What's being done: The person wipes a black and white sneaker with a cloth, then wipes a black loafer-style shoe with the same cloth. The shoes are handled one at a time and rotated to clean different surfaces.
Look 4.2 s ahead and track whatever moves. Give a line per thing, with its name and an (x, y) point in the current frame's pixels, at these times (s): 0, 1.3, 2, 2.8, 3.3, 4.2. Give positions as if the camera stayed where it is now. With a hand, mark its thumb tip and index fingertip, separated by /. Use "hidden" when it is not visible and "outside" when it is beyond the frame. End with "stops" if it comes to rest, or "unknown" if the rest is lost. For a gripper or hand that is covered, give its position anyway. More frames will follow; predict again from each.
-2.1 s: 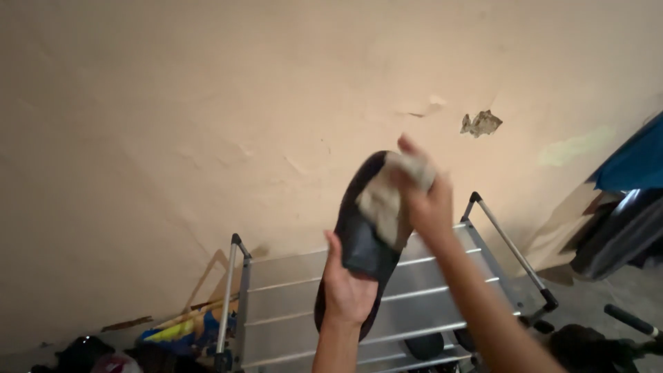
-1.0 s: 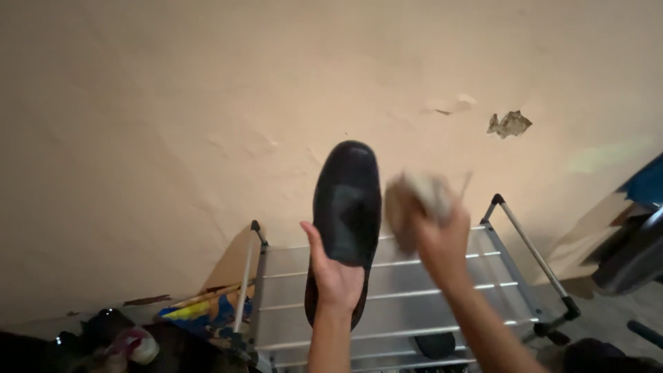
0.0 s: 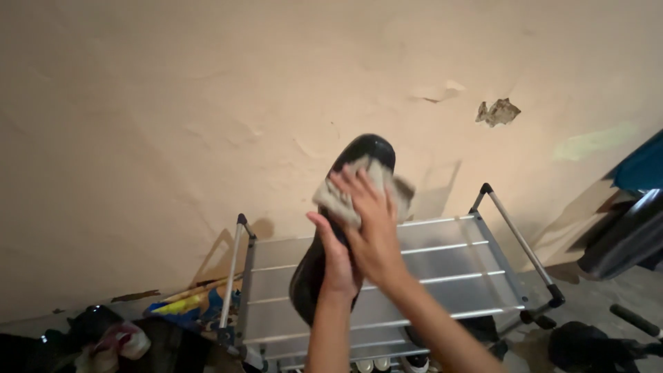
black leather loafer: (340, 223) (348, 223) (322, 231) (320, 244) (332, 227) (285, 218)
beige cleaning cloth: (363, 190) (392, 115) (422, 152) (401, 144) (366, 135) (325, 174)
left hand: (307, 217)/(341, 184) (295, 222)/(343, 191) (371, 230)/(365, 227) (362, 237)/(361, 234) (329, 273)/(353, 281) (230, 225)/(285, 180)
right hand: (337, 217)/(335, 178) (390, 119)/(386, 104) (431, 138)/(429, 118) (423, 115)/(415, 105) (370, 142)/(365, 115) (322, 138)/(338, 112)

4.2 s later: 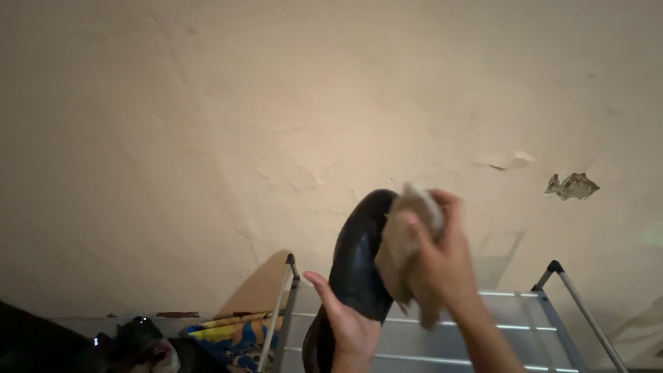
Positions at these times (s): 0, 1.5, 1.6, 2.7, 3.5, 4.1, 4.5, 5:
black leather loafer: (355, 280) (327, 296) (327, 293) (311, 304) (299, 299) (297, 298) (299, 304) (309, 299)
beige cleaning cloth: (406, 249) (333, 252) (321, 288) (336, 287) (356, 290) (358, 284) (333, 342) (331, 321)
left hand: (306, 275)/(360, 242) (273, 296)/(328, 258) (267, 299)/(323, 278) (251, 311)/(305, 272) (239, 303)/(288, 261) (230, 306)/(285, 262) (224, 311)/(278, 271) (270, 311)/(318, 286)
right hand: (411, 215)/(428, 194) (345, 254)/(336, 244) (332, 299)/(320, 285) (349, 307)/(329, 287) (361, 262)/(350, 253) (354, 250)/(348, 247) (344, 322)/(334, 312) (337, 300)/(328, 290)

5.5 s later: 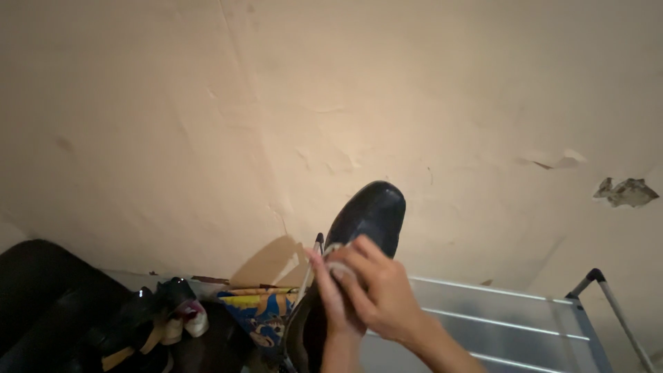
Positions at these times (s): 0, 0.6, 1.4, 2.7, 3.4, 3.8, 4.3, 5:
black leather loafer: (350, 254) (350, 233) (358, 272) (440, 283) (464, 308) (447, 313) stops
beige cleaning cloth: (340, 264) (387, 278) (401, 261) (487, 345) (522, 353) (469, 323) (244, 365) outside
left hand: (306, 258)/(352, 245) (299, 215)/(363, 200) (408, 300)/(412, 296) (404, 255)/(433, 248) (442, 283)/(457, 276) (405, 279)/(414, 270) (137, 359)/(162, 331) outside
right hand: (349, 260)/(342, 249) (366, 244)/(359, 246) (409, 281)/(397, 263) (479, 289)/(481, 293) (507, 312)/(523, 310) (471, 287)/(472, 276) (247, 321)/(244, 319) outside

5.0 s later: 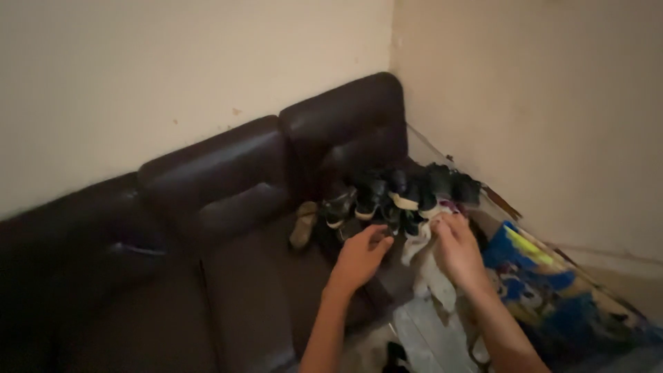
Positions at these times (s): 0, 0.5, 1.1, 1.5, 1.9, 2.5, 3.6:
beige cleaning cloth: (430, 259) (388, 225) (369, 221) (380, 187) (540, 174) hidden hidden
black loafer with reddish lining: (338, 207) (336, 200) (336, 204) (332, 157) (400, 128) outside hidden
left hand: (391, 240)/(384, 227) (330, 211)/(323, 206) (326, 218)/(322, 223) (301, 155)/(318, 181) (355, 86)/(376, 90) outside unknown
right hand: (438, 219)/(435, 221) (361, 210)/(361, 201) (347, 223)/(343, 208) (348, 187)/(346, 170) (502, 169)/(489, 123) unknown

